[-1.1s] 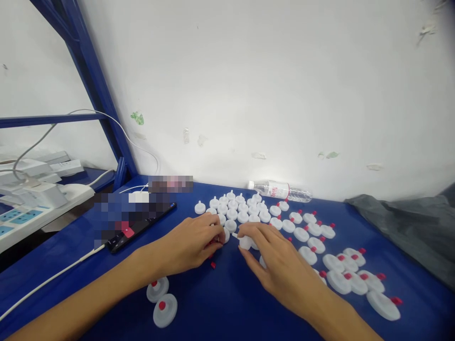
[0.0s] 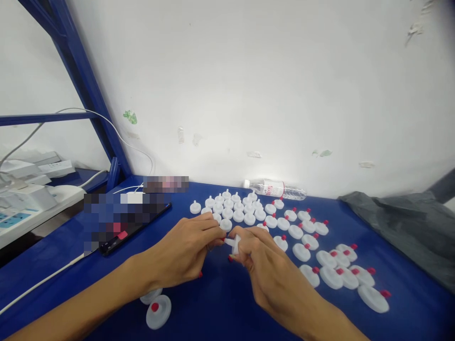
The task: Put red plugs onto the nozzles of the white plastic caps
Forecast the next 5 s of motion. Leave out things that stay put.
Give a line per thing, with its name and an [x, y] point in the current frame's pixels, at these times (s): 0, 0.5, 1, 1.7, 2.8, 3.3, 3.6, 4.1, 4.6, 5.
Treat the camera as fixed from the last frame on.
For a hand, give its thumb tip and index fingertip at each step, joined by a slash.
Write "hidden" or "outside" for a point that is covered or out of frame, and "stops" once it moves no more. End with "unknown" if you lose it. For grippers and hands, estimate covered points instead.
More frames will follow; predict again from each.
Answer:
white plastic cap: [235, 243] [246, 230] [248, 239] stops
white plastic cap: hidden hidden hidden [249, 220] [237, 239] [238, 233] [236, 240] [245, 231] [248, 221] [246, 226]
small red plug: [223, 241] [234, 225] [238, 232] hidden hidden hidden hidden hidden [254, 235] [254, 235]
small red plug: hidden hidden hidden hidden hidden [225, 229] [222, 234] [235, 231] [252, 217] [249, 219]
left hand: [213, 240]/[218, 253] [219, 233]/[225, 234] [201, 278]/[205, 283] [217, 226]/[219, 225] [224, 236]/[233, 236] [223, 231]/[229, 227] [219, 233]/[223, 241] [222, 230]/[224, 233] [215, 225]/[222, 218] [214, 227]/[223, 228]
right hand: [251, 257]/[238, 266] [251, 244]/[233, 238] [245, 245]/[234, 232] [252, 228]/[244, 217] [236, 251]/[239, 244] [234, 246]/[235, 220] [235, 249]/[233, 226] [247, 233]/[237, 226] [254, 221]/[250, 217] [257, 218]/[253, 212]

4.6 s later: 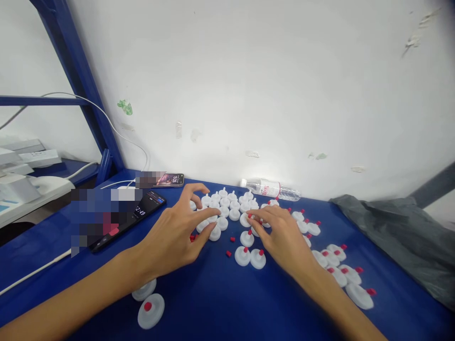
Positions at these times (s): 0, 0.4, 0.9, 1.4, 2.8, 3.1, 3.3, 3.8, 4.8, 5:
white plastic cap: hidden hidden [253, 219] [246, 225] [233, 239] [231, 240] [246, 215] [253, 214] stops
small red plug: hidden [228, 254] [229, 254] [224, 255] [221, 236] [222, 236] [241, 212] hidden hidden hidden
left hand: [212, 223]/[220, 216] [211, 225]/[220, 226] [220, 251]/[230, 251] [223, 253]/[225, 256] [216, 234]/[216, 250] [220, 234]/[218, 251] [216, 226]/[220, 229] [208, 235]/[205, 242] [206, 237]/[204, 242] [206, 237]/[204, 244]
right hand: [251, 220]/[247, 216] [254, 217]/[249, 211] [250, 221]/[246, 212] [246, 230]/[238, 218] [244, 247]/[235, 254] [244, 250]/[230, 254] [253, 226]/[240, 218] [259, 214]/[250, 212] [256, 203]/[253, 199] [254, 210]/[252, 202]

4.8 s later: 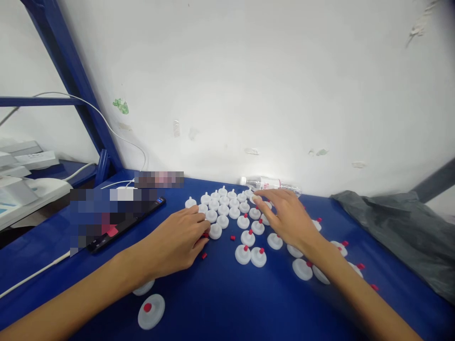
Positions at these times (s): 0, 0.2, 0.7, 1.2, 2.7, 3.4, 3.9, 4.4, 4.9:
white plastic cap: [255, 199] [255, 204] [238, 227] [235, 229] [267, 205] stops
white plastic cap: hidden hidden hidden hidden [245, 206] [245, 206] [248, 201] [235, 227] [231, 237]
small red plug: [206, 234] [209, 231] [215, 222] hidden [271, 200] stops
small red plug: hidden hidden hidden [208, 276] hidden [213, 274] [216, 263] [220, 250] [224, 236]
left hand: [206, 237]/[204, 242] [206, 237]/[204, 243] [216, 225]/[223, 222] [218, 228]/[230, 225] [218, 308]/[201, 302] [212, 276]/[205, 286] [215, 231]/[219, 233] [222, 222]/[225, 222] [227, 238]/[230, 215]
right hand: [256, 201]/[253, 197] [254, 209]/[252, 200] [240, 236]/[232, 222] [240, 237]/[228, 223] [278, 213]/[271, 203] [269, 209]/[267, 210] [249, 206]/[241, 201] [233, 237]/[227, 215] [233, 245]/[225, 237]

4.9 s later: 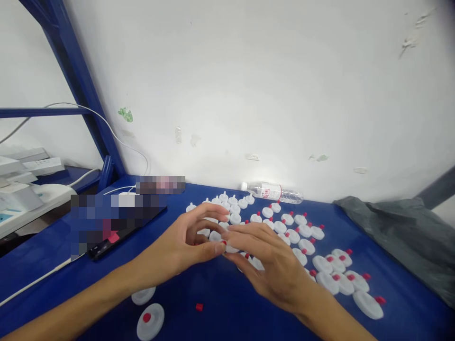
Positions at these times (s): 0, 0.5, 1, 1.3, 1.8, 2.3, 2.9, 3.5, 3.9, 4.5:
white plastic cap: [232, 245] [226, 252] [256, 204] [253, 210] [253, 210] [253, 210] [253, 210] [253, 210] [253, 210] hidden
white plastic cap: hidden hidden [249, 199] [249, 199] [252, 200] [228, 236] [227, 243] [225, 218] [263, 195] hidden
small red plug: [224, 243] [219, 254] [257, 198] hidden hidden hidden hidden hidden hidden hidden
small red plug: [200, 307] [200, 307] hidden hidden hidden hidden hidden [231, 217] hidden hidden
left hand: [227, 245]/[230, 222] [225, 266]/[239, 233] [198, 314]/[204, 302] [205, 283]/[209, 289] [213, 226]/[219, 226] [215, 233]/[225, 237] [219, 242]/[228, 220] [224, 234]/[229, 230] [210, 247]/[211, 249] [206, 247]/[206, 254]
right hand: [234, 253]/[225, 245] [233, 262]/[218, 264] [256, 199]/[255, 199] [252, 198]/[250, 198] [248, 205]/[248, 199] [230, 246]/[228, 241] [231, 253]/[230, 260] [236, 215]/[229, 211] [259, 190]/[261, 191] [241, 208]/[238, 209]

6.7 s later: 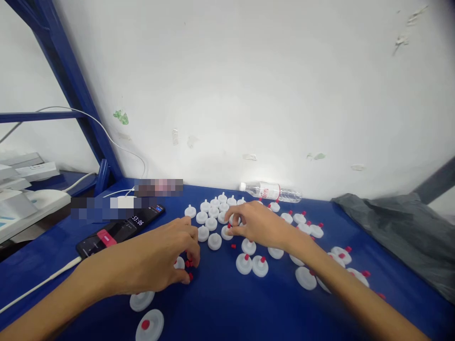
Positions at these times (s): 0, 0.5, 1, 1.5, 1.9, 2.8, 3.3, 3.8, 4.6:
white plastic cap: hidden [235, 209] [226, 219] [221, 224] [222, 222] [233, 209] [236, 221] stops
white plastic cap: hidden hidden hidden hidden hidden hidden [234, 210] [236, 201] [223, 219]
small red plug: [190, 277] [197, 260] [204, 243] [210, 226] [219, 217] [234, 202] [236, 209] [237, 215] [237, 215]
left hand: [187, 278]/[197, 275] [213, 244]/[214, 249] [217, 229]/[217, 229] [218, 230]/[213, 228] [217, 225]/[213, 221] [211, 232]/[209, 233] [199, 246]/[197, 253] [208, 224]/[209, 228] [219, 223]/[216, 222]
right hand: [228, 228]/[229, 225] [239, 208]/[237, 209] [222, 223]/[215, 222] [219, 226]/[212, 227] [216, 229]/[211, 225] [232, 206]/[232, 205] [235, 211]/[235, 213] [236, 203]/[233, 201] [218, 224]/[218, 219]

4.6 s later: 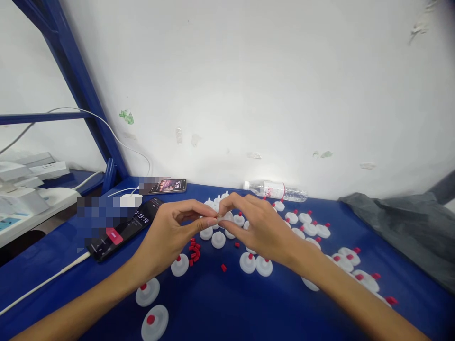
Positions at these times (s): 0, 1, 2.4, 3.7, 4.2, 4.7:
white plastic cap: [226, 217] [218, 224] [242, 212] hidden hidden hidden
white plastic cap: hidden hidden [245, 198] [230, 220] [221, 222] [215, 210]
small red plug: [224, 268] [224, 268] hidden hidden hidden [216, 209]
left hand: [222, 221]/[219, 220] [222, 229]/[229, 220] [218, 259]/[229, 263] [219, 221]/[220, 223] [218, 219]/[225, 207] [210, 207]/[218, 200]
right hand: [221, 222]/[221, 217] [218, 225]/[207, 223] [244, 195]/[244, 202] [222, 229]/[211, 207] [212, 231]/[206, 203] [218, 213]/[215, 211]

